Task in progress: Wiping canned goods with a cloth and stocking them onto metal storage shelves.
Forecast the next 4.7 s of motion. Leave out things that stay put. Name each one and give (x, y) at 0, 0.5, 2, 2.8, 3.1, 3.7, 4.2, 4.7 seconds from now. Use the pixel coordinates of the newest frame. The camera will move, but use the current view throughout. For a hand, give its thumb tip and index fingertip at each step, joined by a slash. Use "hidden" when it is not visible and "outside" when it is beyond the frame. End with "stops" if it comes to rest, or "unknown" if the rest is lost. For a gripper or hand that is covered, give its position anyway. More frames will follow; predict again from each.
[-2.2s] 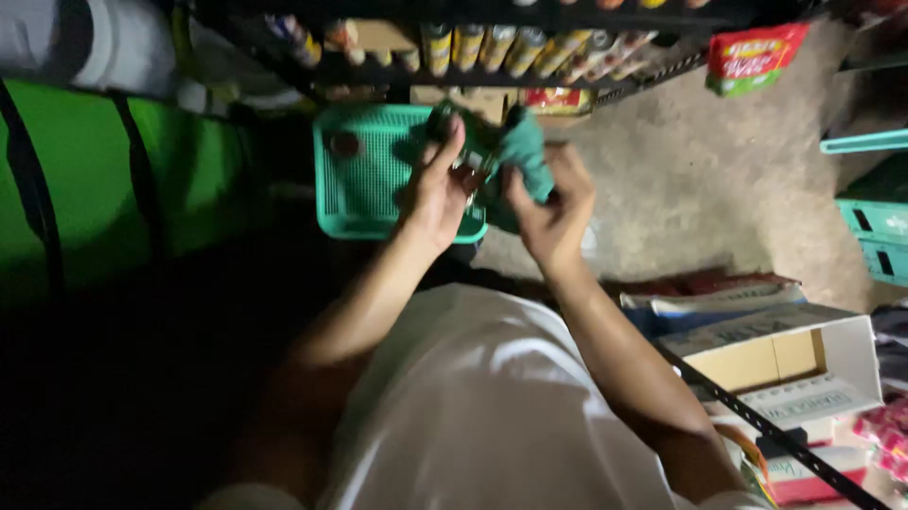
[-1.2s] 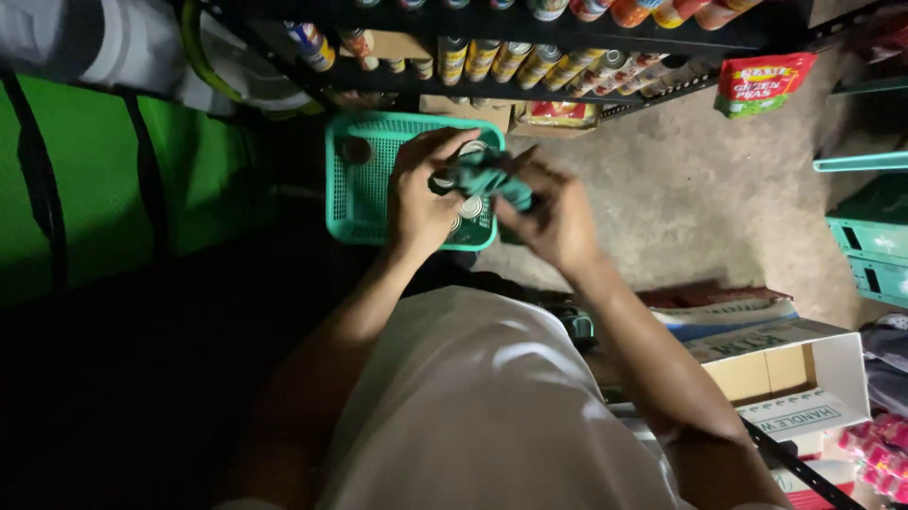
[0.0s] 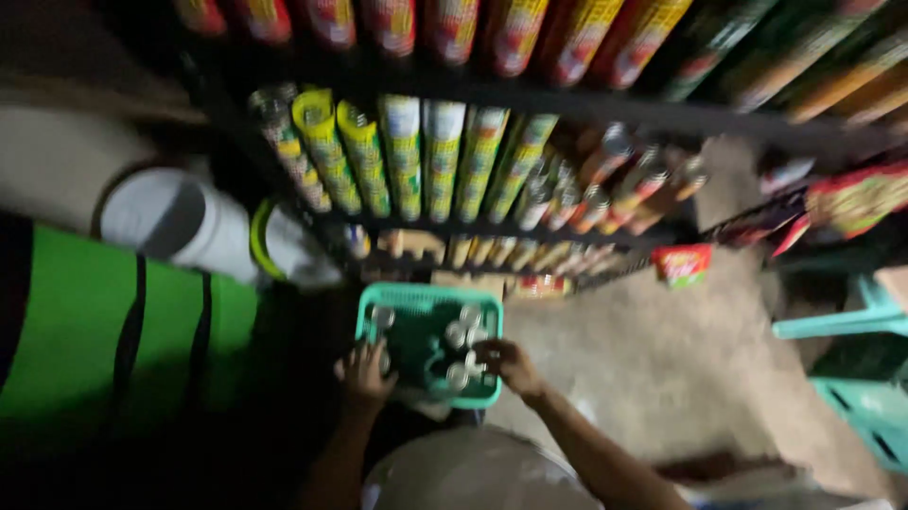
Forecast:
flattened cardboard sheet: hidden hidden outside (512, 124) outside outside outside outside
green KIM can: (377, 363) hidden hidden hidden (357, 363) stops
left hand: (397, 370)/(384, 338) (384, 305)/(367, 276) (171, 56)/(86, 30) (236, 227)/(214, 239) outside outside outside outside
right hand: (485, 365)/(477, 344) (542, 277)/(531, 266) unknown

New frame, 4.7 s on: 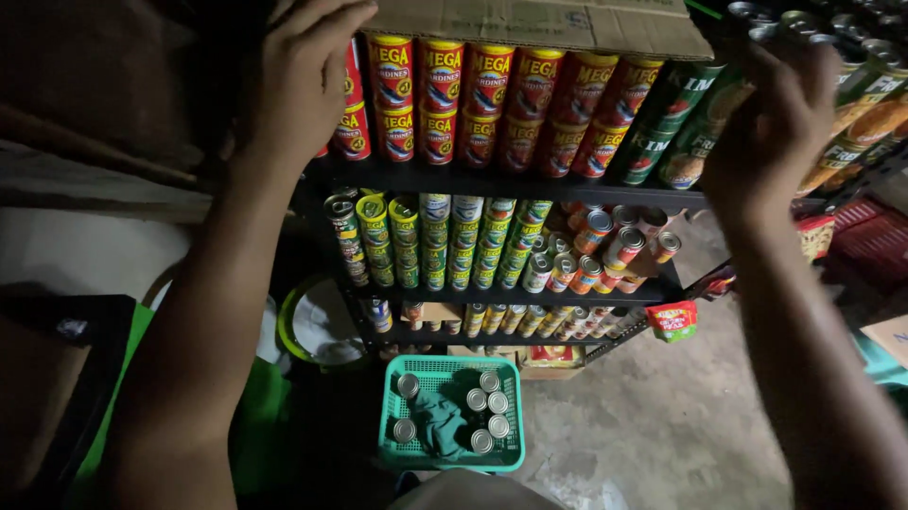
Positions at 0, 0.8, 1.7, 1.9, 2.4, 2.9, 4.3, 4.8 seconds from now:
green cloth: (441, 422) (441, 422) (489, 418) (469, 399) (481, 372) (502, 350) (453, 419) (453, 419)
flattened cardboard sheet: (525, 20) hidden hidden hidden hidden hidden hidden (455, 31)
green KIM can: (404, 431) (416, 427) (442, 432) (466, 384) (475, 364) (490, 354) hidden hidden
left hand: (335, 46)/outside (416, 418)/(419, 390) (449, 434)/(443, 420) (452, 375)/(470, 381) (471, 336)/(482, 348) (488, 336)/(491, 334) unknown
right hand: (740, 98)/(731, 47) (492, 436)/(484, 430) (503, 411)/(490, 394) (469, 413)/(477, 393) (482, 382)/(495, 358) (510, 343)/(537, 324) (647, 218)/(685, 172) (703, 84)/(708, 80)

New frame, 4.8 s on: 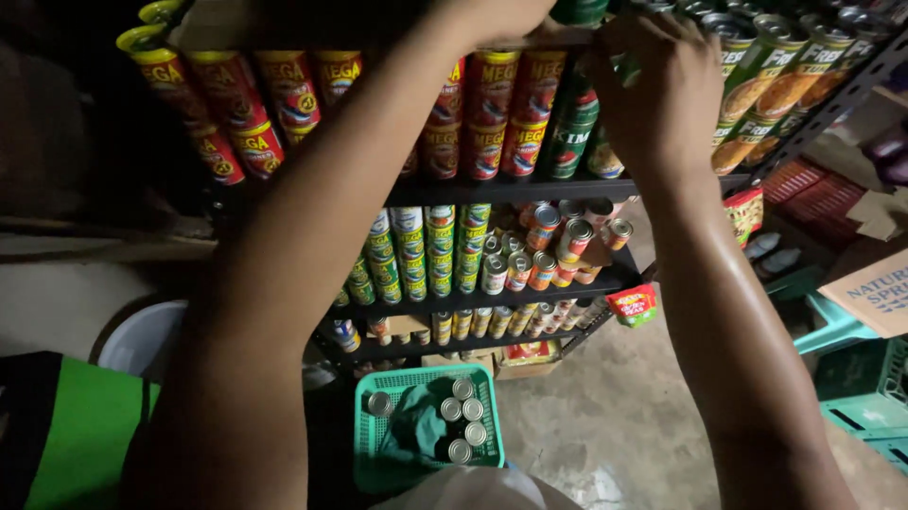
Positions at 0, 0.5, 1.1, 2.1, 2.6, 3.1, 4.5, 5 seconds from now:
green cloth: (417, 422) (417, 422) (417, 422) (417, 422) (417, 422) (417, 422) (418, 363) (435, 357)
green KIM can: (451, 409) (451, 409) (451, 409) (451, 409) (451, 409) (451, 409) (380, 383) (411, 369)
right hand: (595, 57)/(598, 53) (589, 57)/(596, 61) (594, 70)/(597, 61) (570, 208)/(570, 207) (530, 326)/(527, 319) (514, 417)/(504, 408) (414, 430)/(406, 388) (483, 400)/(477, 372)

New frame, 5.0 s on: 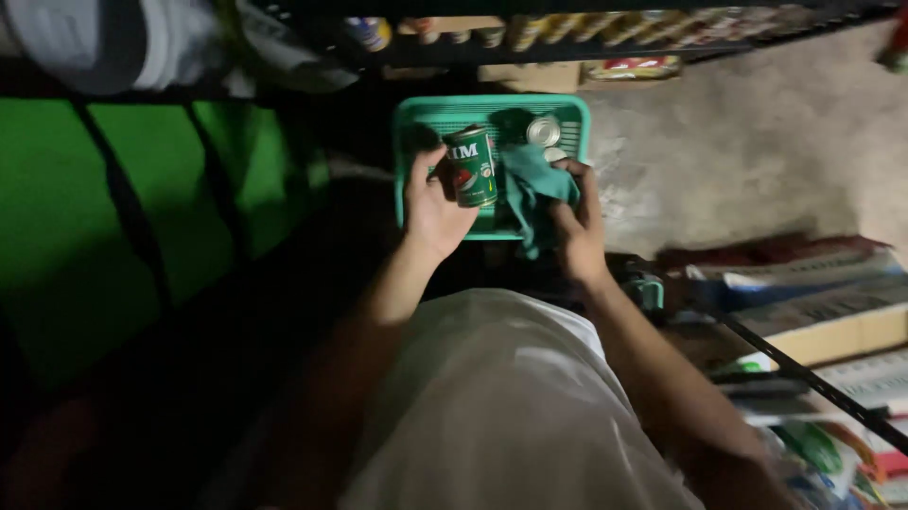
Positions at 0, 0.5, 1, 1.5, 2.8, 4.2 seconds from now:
green cloth: (536, 187) (679, 200) (707, 310) (621, 306) (614, 216) (675, 319)
green KIM can: (471, 166) (552, 168) (545, 135) (531, 120) (519, 165) (505, 109)
left hand: (445, 149)/(457, 137) (566, 118)/(541, 116) (529, 95)/(544, 117) (514, 147)/(538, 146) (517, 128)/(534, 140) (514, 103)/(536, 102)
right hand: (555, 207)/(559, 168) (582, 165)/(608, 146) (529, 189)/(557, 176) (539, 158)/(562, 142) (579, 101)/(594, 93) (539, 175)/(557, 156)

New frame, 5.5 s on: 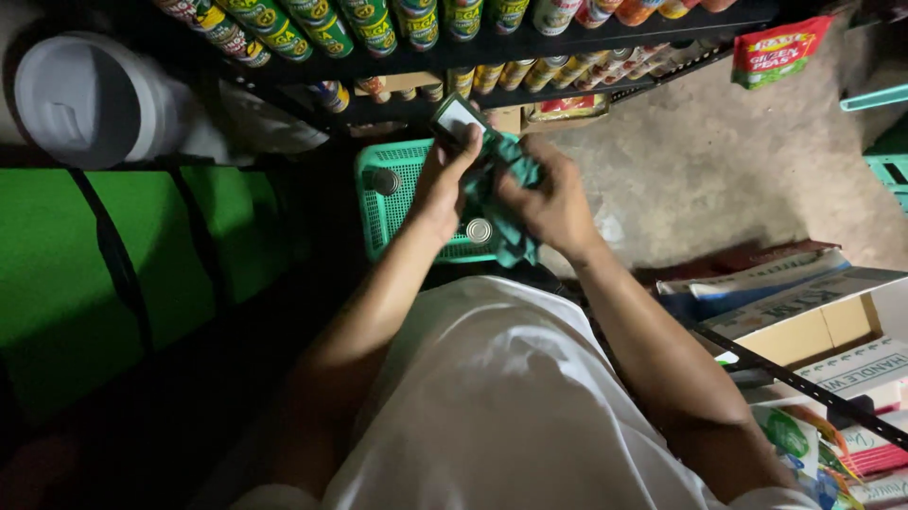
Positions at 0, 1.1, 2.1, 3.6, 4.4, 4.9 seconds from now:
green cloth: (505, 191) (496, 162) (523, 163) (439, 191) stops
green KIM can: (460, 125) (465, 158) (462, 140) hidden hidden hidden
left hand: (474, 131)/(467, 120) (491, 173)/(492, 131) (497, 168)/(461, 132) unknown
right hand: (497, 181)/(507, 166) (487, 187)/(492, 173) (513, 162)/(515, 164) unknown

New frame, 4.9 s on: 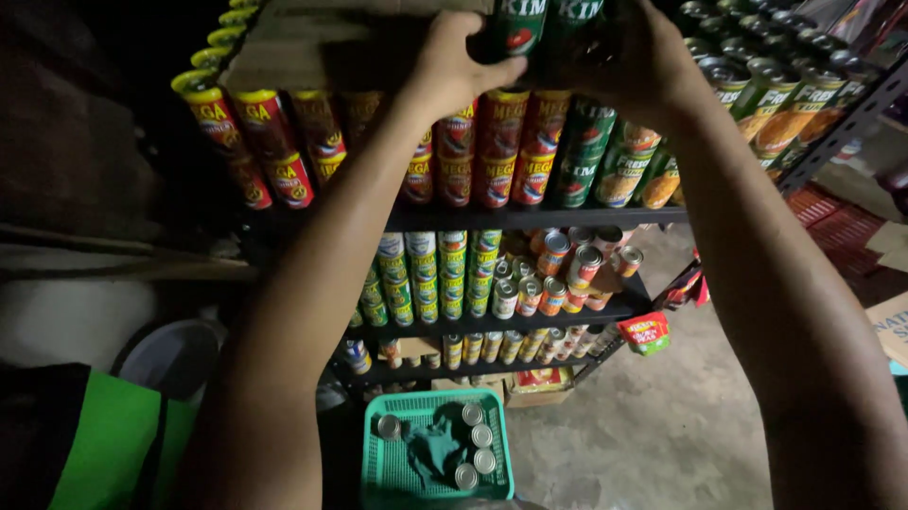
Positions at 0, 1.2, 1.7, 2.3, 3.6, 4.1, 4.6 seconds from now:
green cloth: (431, 448) (431, 448) (431, 448) (431, 448) (477, 384) (473, 411) (471, 381)
green KIM can: (465, 476) (465, 476) (462, 457) (471, 452) (463, 390) (453, 357) (448, 356)
left hand: (518, 63)/(502, 51) (416, 297)/(431, 290) (455, 473)/(454, 439) (464, 462)/(475, 448) (455, 368)/(458, 378) (441, 337)/(446, 336) (440, 343)/(444, 343)
right hand: (559, 78)/(574, 33) (499, 393)/(488, 379) (493, 471)/(472, 451) (506, 456)/(496, 432) (463, 370)/(471, 368) (471, 379)/(475, 370) (460, 366)/(470, 354)

